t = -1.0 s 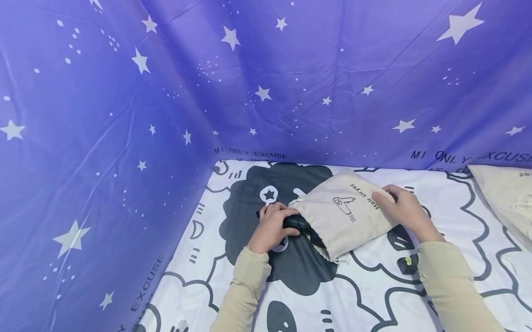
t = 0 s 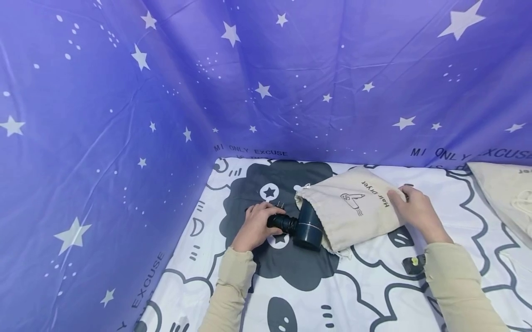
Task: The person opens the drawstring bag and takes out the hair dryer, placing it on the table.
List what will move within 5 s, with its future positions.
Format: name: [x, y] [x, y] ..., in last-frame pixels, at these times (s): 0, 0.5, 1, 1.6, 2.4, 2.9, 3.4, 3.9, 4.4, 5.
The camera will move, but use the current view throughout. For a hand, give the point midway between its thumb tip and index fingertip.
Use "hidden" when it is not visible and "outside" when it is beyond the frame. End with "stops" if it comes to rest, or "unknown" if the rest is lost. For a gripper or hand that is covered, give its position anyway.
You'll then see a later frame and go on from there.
dark blue hair dryer: [304, 226] [305, 227] [298, 227] [292, 225] [288, 222] [279, 216] [277, 212] [266, 197] [254, 189] [254, 189]
left hand: [291, 223] [301, 226] [294, 229] [286, 229] [273, 226] [264, 223] [262, 222] [259, 217] [258, 213] [257, 210]
right hand: [401, 193] [401, 199] [409, 198] [416, 199] [417, 203] stops

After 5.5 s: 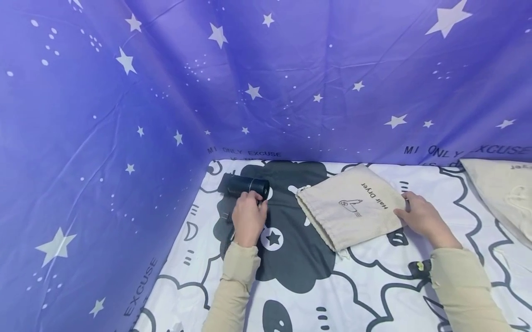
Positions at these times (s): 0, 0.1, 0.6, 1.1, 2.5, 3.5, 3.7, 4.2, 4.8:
beige drawstring bag: [352, 207] [352, 207] [352, 207] [352, 207] [338, 203] [317, 212] [315, 211] [308, 217] [302, 216]
left hand: [270, 201] [276, 201] [298, 197] [308, 198] [293, 202] [277, 213] [274, 218] [272, 228] [267, 230]
right hand: [411, 204] [410, 204] [410, 203] [409, 203] [398, 188] [366, 210] [363, 203] [351, 215] [345, 211]

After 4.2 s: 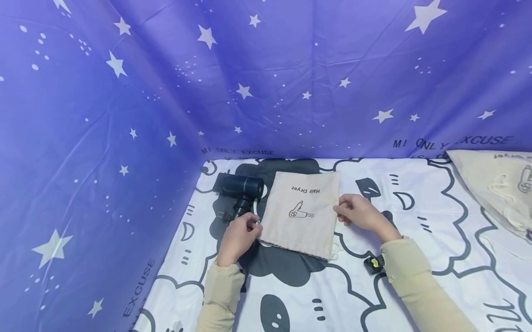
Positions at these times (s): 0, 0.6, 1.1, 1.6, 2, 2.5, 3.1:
left hand: [266, 225] [261, 226] [270, 217] [302, 213] [329, 211] [359, 214] [401, 217]
right hand: [343, 209] [337, 205] [348, 203] [369, 204] [390, 209] [421, 216] [471, 219]

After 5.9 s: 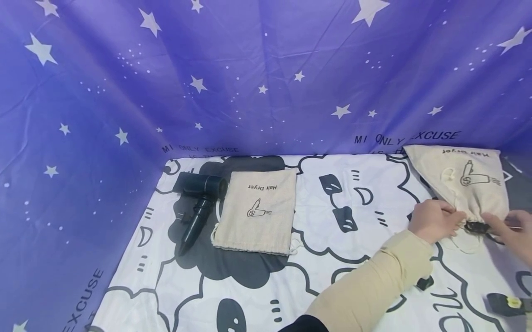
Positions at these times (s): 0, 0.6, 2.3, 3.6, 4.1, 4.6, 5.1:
beige drawstring bag: [465, 181] [465, 184] [438, 194] [403, 194] [383, 192] [362, 190] [348, 191]
left hand: [473, 215] [467, 219] [445, 231] [410, 229] [392, 226] [371, 227] [357, 228]
right hand: [508, 217] [501, 220] [470, 230] [434, 227] [416, 222] [395, 220] [380, 220]

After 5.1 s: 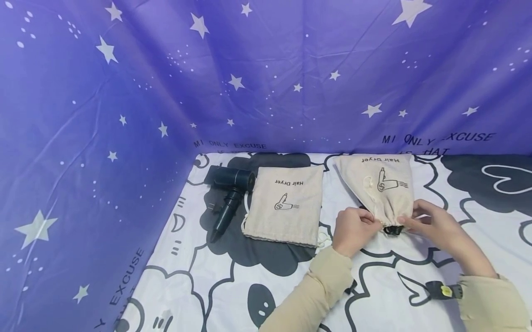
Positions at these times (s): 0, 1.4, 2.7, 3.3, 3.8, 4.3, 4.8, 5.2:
beige drawstring bag: [381, 186] [364, 185] [364, 188] stops
left hand: [386, 225] [373, 224] [356, 224] [361, 222] [349, 221] [353, 219] [347, 219] [345, 216]
right hand: [410, 218] [392, 223] [399, 227] [394, 222] [411, 226] [403, 223] [412, 226] [409, 224]

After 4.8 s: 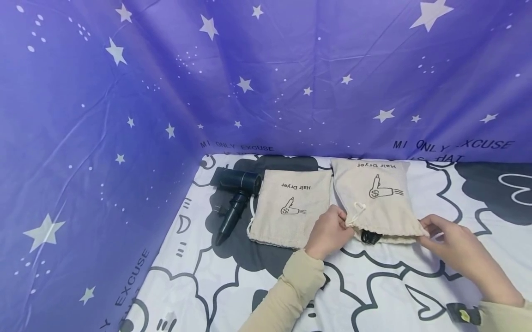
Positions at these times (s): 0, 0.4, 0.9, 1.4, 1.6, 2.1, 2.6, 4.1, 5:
beige drawstring bag: [375, 197] [375, 197] [376, 198] [377, 198] [376, 198] [378, 199] [377, 201] [392, 206] [392, 207]
left hand: [356, 226] [354, 223] [348, 223] [342, 224] [341, 224] [344, 227] [354, 240] [398, 242] [347, 199]
right hand: [424, 236] [420, 234] [430, 237] [435, 239] [436, 240] [439, 240] [439, 244] [464, 237] [461, 235]

